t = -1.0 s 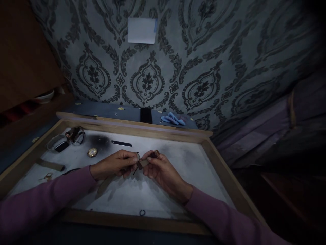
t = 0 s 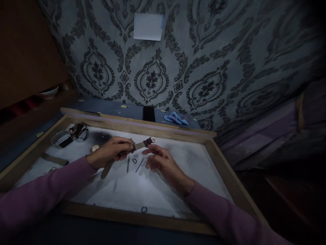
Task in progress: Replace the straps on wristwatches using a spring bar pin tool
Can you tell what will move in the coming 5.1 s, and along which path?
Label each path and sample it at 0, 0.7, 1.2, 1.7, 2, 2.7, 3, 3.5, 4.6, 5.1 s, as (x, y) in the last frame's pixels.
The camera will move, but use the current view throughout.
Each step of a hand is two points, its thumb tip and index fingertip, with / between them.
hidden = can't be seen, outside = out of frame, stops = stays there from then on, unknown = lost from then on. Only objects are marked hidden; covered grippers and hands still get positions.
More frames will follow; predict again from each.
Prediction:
silver wristwatch with long strap half: (132, 146) (128, 144) (129, 145) (131, 145) (131, 145) (132, 154) (135, 162) (136, 162) (132, 156) (136, 157)
short leather strap half with buckle: (145, 143) (140, 139) (140, 142) (141, 143) (142, 144) (144, 152) (148, 168) (147, 169) (148, 166) (153, 160)
thin metal spring bar tool: (128, 165) (128, 160) (141, 178) (146, 172) (147, 173) (160, 149) (149, 152) (141, 156) (142, 157) hidden
left hand: (136, 148)/(131, 152) (131, 144)/(129, 148) (132, 146)/(129, 150) (133, 147)/(130, 151) (133, 147)/(131, 151) (135, 155)/(130, 158) (136, 167)/(133, 169) (137, 167)/(133, 170) (140, 160)/(136, 162) (141, 161)/(137, 163)
right hand: (149, 158)/(143, 150) (132, 161)/(130, 163) (136, 169)/(139, 170) (142, 167)/(140, 164) (142, 168)/(140, 163) (160, 151)/(159, 153) (148, 150)/(149, 155) (141, 160)/(141, 163) (142, 161)/(142, 163) (149, 155)/(146, 155)

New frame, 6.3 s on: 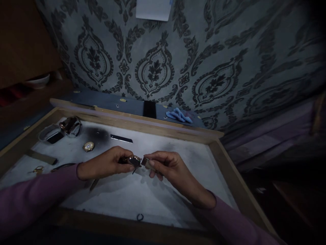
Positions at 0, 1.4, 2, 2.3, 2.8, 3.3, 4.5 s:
right hand: (146, 161)/(140, 158) (146, 161)/(140, 158) (146, 162)/(139, 159) (146, 161)/(139, 158) (145, 164)/(137, 163) (147, 166)/(138, 166) (147, 165)/(143, 166)

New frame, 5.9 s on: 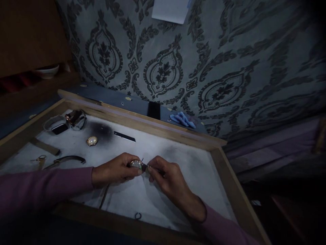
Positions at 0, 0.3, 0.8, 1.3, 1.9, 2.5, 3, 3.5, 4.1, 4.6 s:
right hand: (148, 167)/(148, 172) (148, 169)/(148, 174) (147, 170)/(147, 175) (148, 168)/(138, 168) (147, 166)/(141, 169) (147, 167)/(145, 172) (146, 167)/(144, 170) (148, 168)/(140, 168) (147, 168)/(139, 169) (148, 169)/(138, 170)

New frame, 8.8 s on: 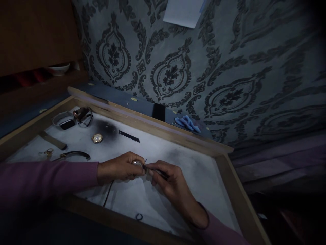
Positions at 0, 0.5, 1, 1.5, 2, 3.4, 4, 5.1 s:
thin metal spring bar tool: (156, 171) (157, 169) (154, 167) (156, 169) (173, 158) (161, 162) (152, 166) (151, 166)
right hand: (149, 170)/(141, 170) (149, 169)/(143, 168) (149, 165)/(144, 165) (154, 160)/(155, 160) (168, 150)/(170, 147) (160, 161)/(158, 165) (153, 167)/(147, 169) (152, 166)/(146, 169)

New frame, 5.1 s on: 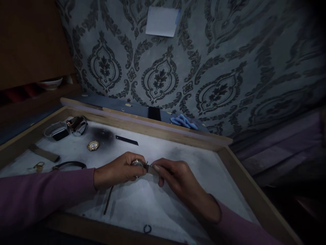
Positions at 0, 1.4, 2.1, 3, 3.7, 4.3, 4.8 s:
right hand: (154, 166)/(147, 171) (154, 168)/(148, 176) (154, 168)/(150, 178) (153, 168)/(150, 180) (153, 170)/(153, 184) (153, 169)/(152, 183) (154, 169)/(152, 179)

